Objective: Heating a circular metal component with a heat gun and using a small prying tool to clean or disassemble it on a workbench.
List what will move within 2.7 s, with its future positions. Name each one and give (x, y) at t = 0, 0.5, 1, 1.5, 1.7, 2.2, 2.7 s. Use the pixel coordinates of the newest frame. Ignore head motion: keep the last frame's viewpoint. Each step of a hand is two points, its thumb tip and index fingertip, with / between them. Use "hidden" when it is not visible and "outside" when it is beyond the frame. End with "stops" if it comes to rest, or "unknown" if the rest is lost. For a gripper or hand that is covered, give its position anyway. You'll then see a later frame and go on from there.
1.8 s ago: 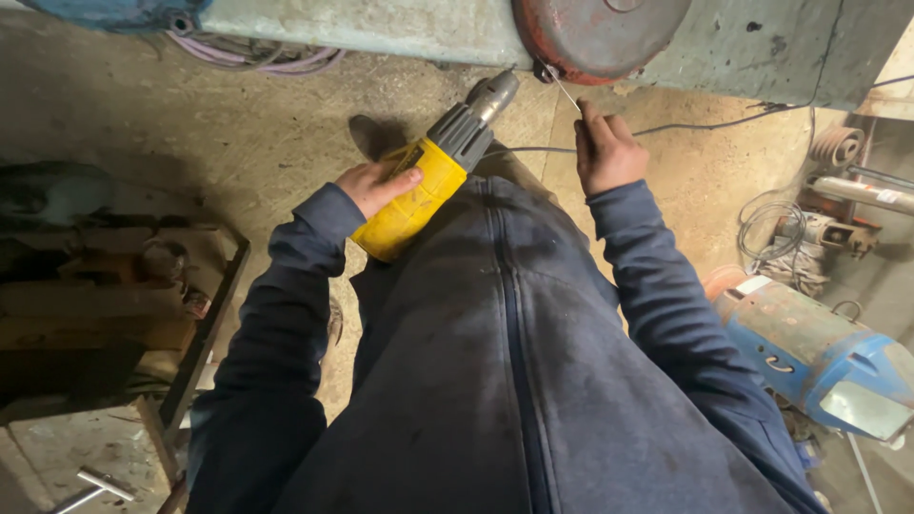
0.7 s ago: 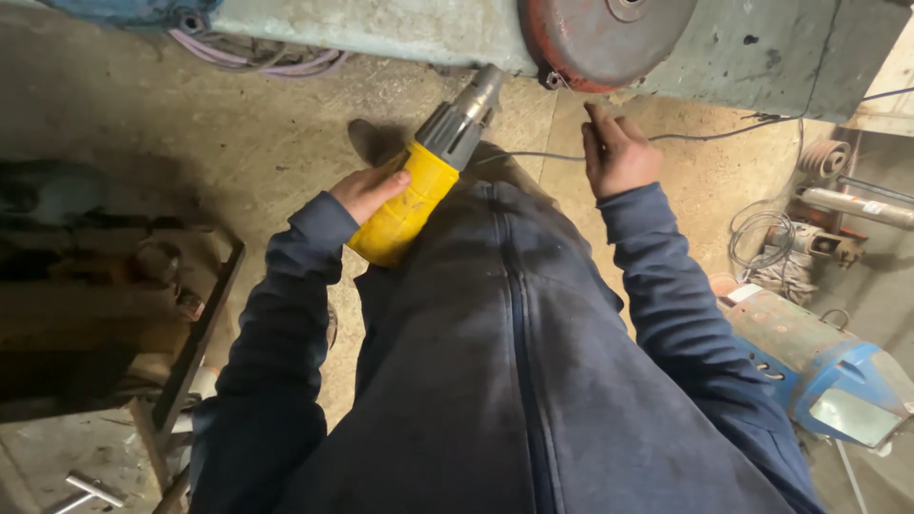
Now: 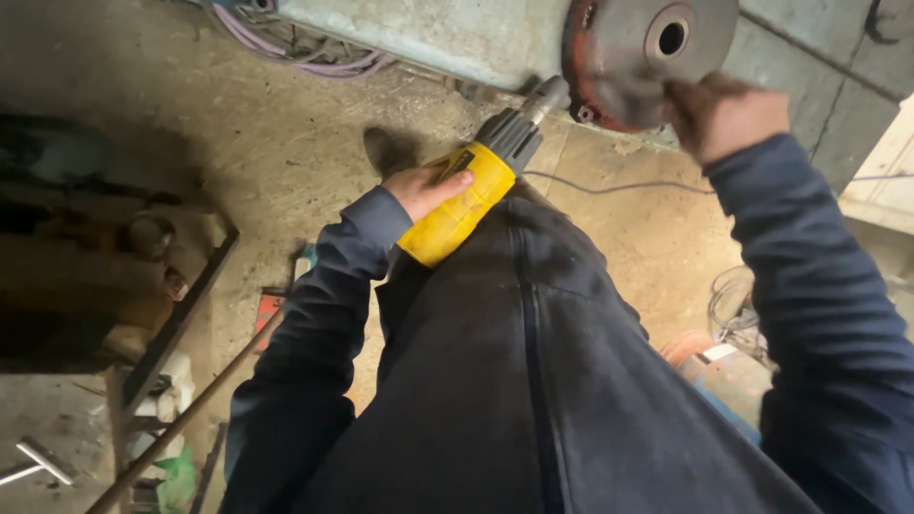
yellow heat gun: (481, 177) (460, 189) (482, 177) (484, 168) stops
left hand: (465, 181)/(464, 186) (450, 182)/(448, 193) (476, 172)/(460, 179) (476, 163)/(451, 180) stops
right hand: (677, 94)/(682, 80) (581, 55)/(597, 60) unknown

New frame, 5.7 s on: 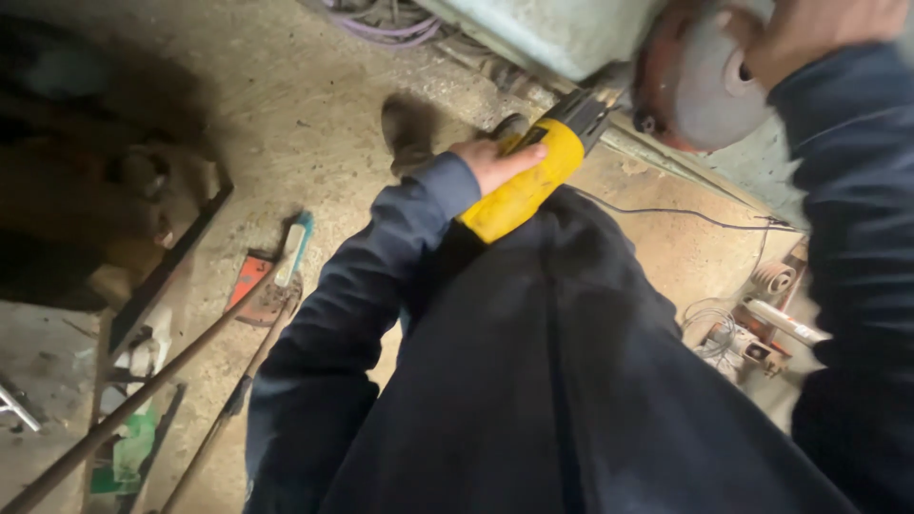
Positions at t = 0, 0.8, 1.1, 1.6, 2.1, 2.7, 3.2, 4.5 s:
yellow heat gun: (543, 160) (515, 168) (515, 171) (524, 169) (534, 170) (501, 158) (459, 93) (457, 50)
small dark-handled knife: hidden (697, 34) (745, 25) (755, 48) (688, 126) (593, 175) (571, 126) (563, 70)
left hand: (542, 155)/(507, 169) (505, 165)/(493, 183) (503, 170)/(492, 195) (511, 165)/(502, 190) (521, 159)/(519, 180) (485, 138)/(491, 167) (447, 46)/(449, 123) outside/(444, 72)

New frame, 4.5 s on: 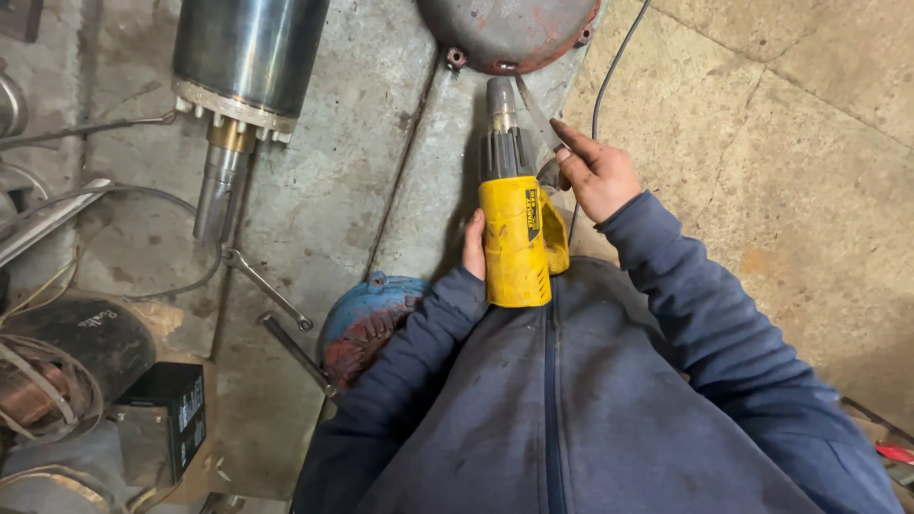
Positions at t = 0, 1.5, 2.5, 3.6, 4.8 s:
yellow heat gun: (511, 203) (506, 212) (497, 205) (498, 194) (503, 178)
small dark-handled knife: (550, 137) (555, 126) (554, 85) (550, 71) (531, 70)
left hand: (477, 209)/(523, 212) (472, 220)/(512, 215) (462, 216)/(519, 211) (470, 216)/(511, 198) (478, 207)/(519, 183)
right hand: (563, 156)/(553, 126) (563, 142)/(557, 113) (572, 102)/(563, 82) (561, 92)/(552, 74) (547, 89)/(537, 67)

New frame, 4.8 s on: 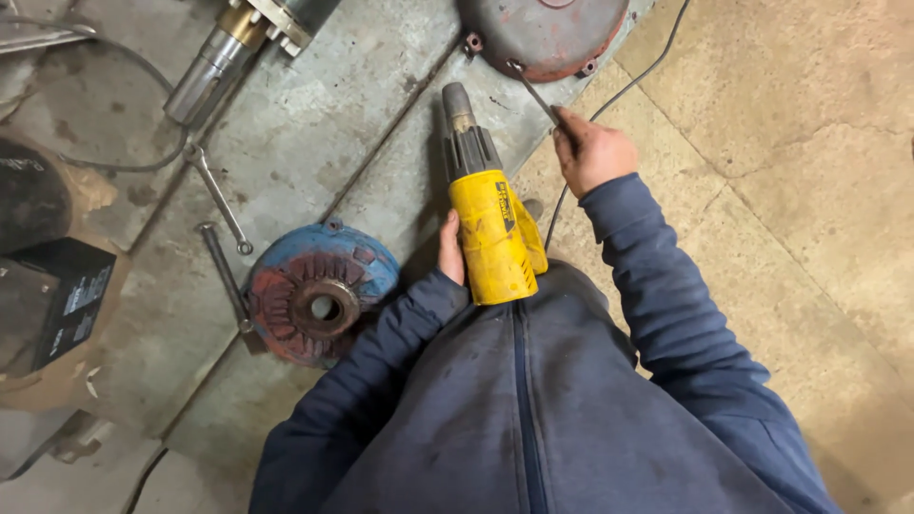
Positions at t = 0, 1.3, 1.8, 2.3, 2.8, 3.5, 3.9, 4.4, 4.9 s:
yellow heat gun: (483, 197) (485, 195) (478, 198) (475, 197) (474, 198) (478, 195) (483, 197) (492, 199) (511, 195)
small dark-handled knife: (551, 114) (528, 124) (557, 101) (556, 77) (544, 74) (561, 66) (630, 94) (609, 95) (639, 38)
left hand: (451, 211)/(494, 209) (454, 212)/(493, 206) (448, 215)/(490, 209) (449, 215)/(493, 206) (444, 214)/(499, 206) (448, 207)/(507, 201) (451, 208)/(498, 207) (462, 203)/(503, 207) (489, 209)/(516, 201)
right hand: (557, 135)/(557, 114) (543, 144)/(538, 118) (569, 117)/(561, 98) (573, 93)/(561, 78) (559, 82)/(548, 68) (578, 74)/(567, 55) (630, 117)/(633, 92) (621, 107)/(608, 110) (638, 58)/(636, 57)

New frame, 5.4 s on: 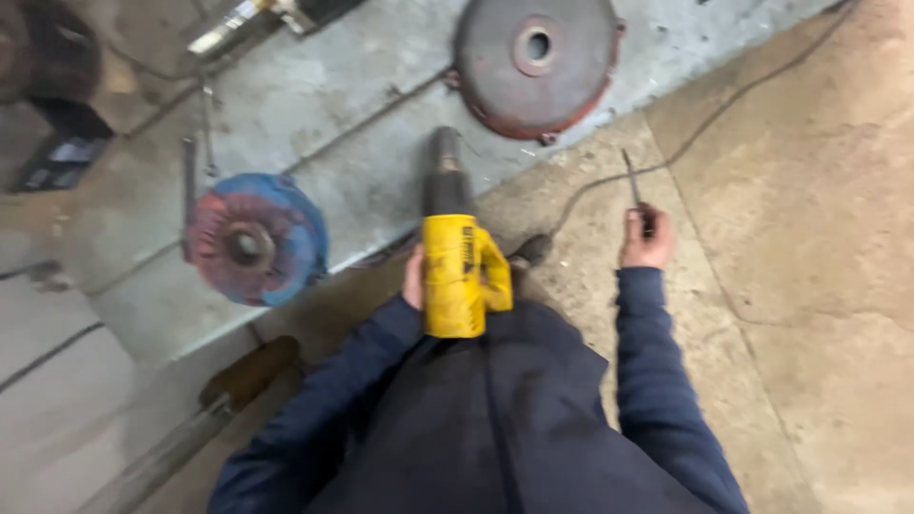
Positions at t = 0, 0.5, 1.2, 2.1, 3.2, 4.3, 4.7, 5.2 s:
yellow heat gun: (451, 237) (446, 260) (429, 248) (414, 245) (405, 250) (406, 244) stops
small dark-handled knife: (637, 197) (504, 137) (416, 149) (437, 169) (446, 196) (464, 179) (454, 191) (451, 160)
left hand: (418, 244)/(465, 247) (414, 261)/(460, 266) (402, 249)/(443, 260) (382, 245)/(428, 258) (372, 244)/(419, 262) (370, 240)/(417, 264) stops
right hand: (630, 209)/(637, 206) (511, 147)/(511, 134) (435, 182)/(425, 140) (441, 193)/(441, 163) (442, 211)/(455, 200) (459, 204)/(462, 179) (457, 204)/(460, 179) (445, 185)/(455, 171)

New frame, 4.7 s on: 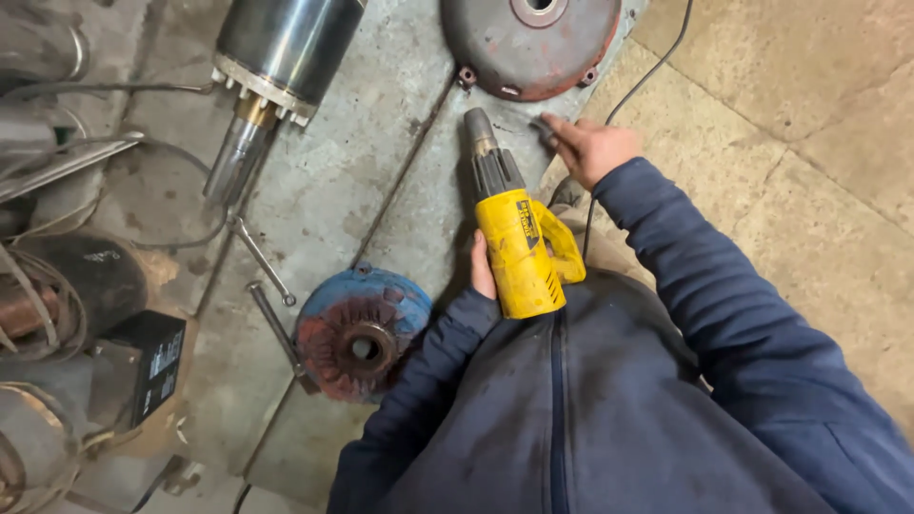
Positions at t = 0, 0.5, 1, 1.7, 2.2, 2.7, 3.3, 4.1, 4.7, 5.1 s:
yellow heat gun: (510, 216) (507, 214) (505, 213) (499, 212) (497, 212) (498, 208) (501, 207) (553, 227) (566, 235) (575, 233)
small dark-handled knife: (547, 128) (530, 101) (544, 106) (543, 126) (538, 137) (541, 131) (521, 138) (602, 130) (568, 117) (566, 116)
left hand: (475, 229)/(529, 228) (473, 229)/(525, 226) (469, 224)/(522, 222) (464, 224)/(517, 220) (463, 223)/(517, 221) (464, 221)/(515, 219) (466, 220)/(520, 221) (533, 246)/(553, 244) (563, 253)/(565, 250) (574, 251)/(577, 252)
right hand: (556, 139)/(548, 113) (535, 127)/(537, 110) (546, 131)/(545, 110) (550, 143)/(549, 125) (546, 147)/(534, 126) (548, 142)/(541, 120) (532, 158)/(524, 135) (604, 139)/(603, 143) (574, 116)/(576, 123) (574, 115)/(576, 116)

